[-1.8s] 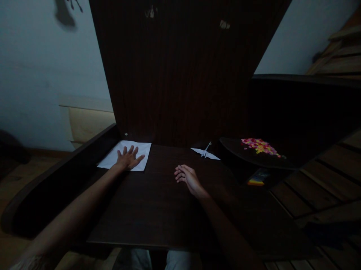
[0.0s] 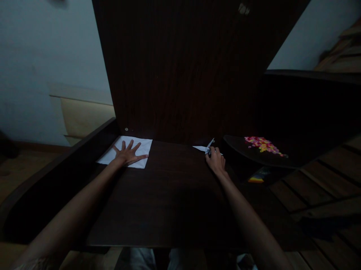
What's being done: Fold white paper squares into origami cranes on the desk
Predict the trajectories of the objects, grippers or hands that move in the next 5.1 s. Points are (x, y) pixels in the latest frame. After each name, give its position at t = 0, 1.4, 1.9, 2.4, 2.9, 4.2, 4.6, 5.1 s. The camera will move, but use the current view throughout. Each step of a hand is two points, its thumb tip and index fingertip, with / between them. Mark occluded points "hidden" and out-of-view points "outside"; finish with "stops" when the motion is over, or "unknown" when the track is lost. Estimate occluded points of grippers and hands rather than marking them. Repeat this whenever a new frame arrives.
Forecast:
white origami crane paper: (207, 149) (182, 158) (180, 163) (172, 159) (175, 150) (181, 166) (179, 169) (179, 169)
right hand: (207, 155)/(208, 149) (196, 164)/(193, 163) (189, 174)/(183, 173) (190, 171)/(186, 171) (187, 170)/(187, 163) (190, 166)/(189, 168) stops

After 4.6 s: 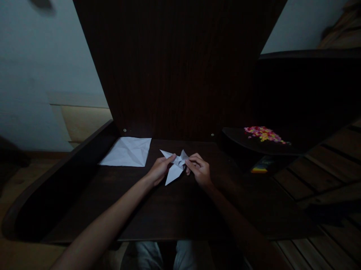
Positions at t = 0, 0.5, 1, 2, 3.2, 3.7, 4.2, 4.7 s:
white origami crane paper: (177, 164) (177, 164) (173, 156) (182, 155) (189, 160) (183, 156) stops
left hand: (178, 155)/(179, 161) (176, 155)/(179, 160) (169, 149)/(172, 151) (180, 159)/(180, 157) (170, 168)/(185, 165) (182, 167)/(182, 160) (179, 160)/(179, 162) (179, 159)/(178, 163)
right hand: (187, 162)/(186, 163) (188, 162)/(187, 163) (186, 163)/(187, 155) (186, 160)/(185, 158) (196, 156)/(195, 156) (188, 160)/(189, 161) (187, 162)/(189, 159) (186, 165)/(185, 158)

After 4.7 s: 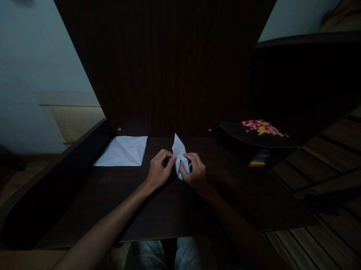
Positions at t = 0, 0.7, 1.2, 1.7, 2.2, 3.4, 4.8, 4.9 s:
white origami crane paper: (180, 156) (177, 157) (180, 155) (178, 154) (179, 152) (173, 152) (177, 148) (177, 148)
left hand: (175, 157)/(175, 161) (173, 157)/(171, 155) (169, 156)/(170, 150) (176, 159)/(171, 153) (169, 155)/(171, 154) (161, 151)/(162, 154) (160, 151)/(165, 151) (160, 150)/(164, 150)
right hand: (183, 163)/(182, 156) (185, 163)/(183, 156) (187, 159)/(188, 153) (185, 163)/(186, 156) (189, 158)/(187, 152) (185, 147)/(183, 150) stops

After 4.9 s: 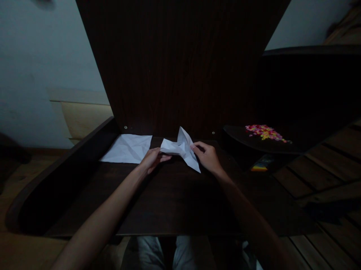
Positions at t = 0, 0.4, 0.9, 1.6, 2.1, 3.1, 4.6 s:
white origami crane paper: (182, 149) (182, 148) (178, 146) (180, 145) (179, 142) (178, 142) (174, 141)
left hand: (165, 150)/(169, 150) (158, 140)/(160, 143) (174, 153)/(171, 150) (171, 149)/(170, 149) (172, 151)/(169, 148) (170, 146)/(166, 148) (168, 147)/(158, 145)
right hand: (192, 147)/(190, 150) (190, 147)/(191, 145) (184, 155)/(178, 153) (189, 152)/(181, 151) (182, 158)/(172, 156) (185, 149)/(186, 149) (188, 146)/(189, 152)

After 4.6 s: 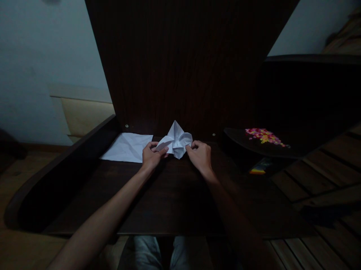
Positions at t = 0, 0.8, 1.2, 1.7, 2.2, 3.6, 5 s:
white origami crane paper: (175, 141) (161, 147) (165, 144) (175, 143) (178, 145) stops
left hand: (170, 148)/(160, 145) (165, 146)/(161, 148) (166, 147)/(160, 147) (170, 151)/(166, 145) (171, 154)/(169, 146) (167, 149)/(166, 149) (156, 140)/(159, 140)
right hand: (189, 147)/(191, 152) (176, 158)/(171, 159) (181, 152)/(178, 155) (189, 145)/(190, 151) (190, 144)/(191, 148) (197, 152)/(196, 149) (201, 143)/(197, 143)

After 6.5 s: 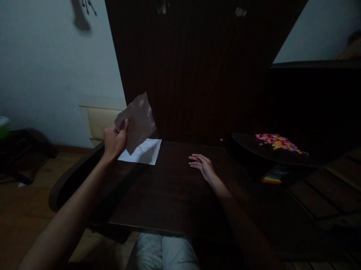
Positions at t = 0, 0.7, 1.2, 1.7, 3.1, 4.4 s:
white origami crane paper: (137, 122) (140, 148) stops
left hand: (129, 123)/(130, 130) (148, 160)/(150, 153) (154, 154)/(151, 142) (154, 154)/(150, 143) (155, 152)/(150, 142) (161, 146)/(160, 138)
right hand: (196, 155)/(194, 156) (195, 157)/(193, 157) (194, 157)/(192, 158) (193, 157)/(191, 158) (193, 158)/(191, 160) (191, 173)/(189, 165)

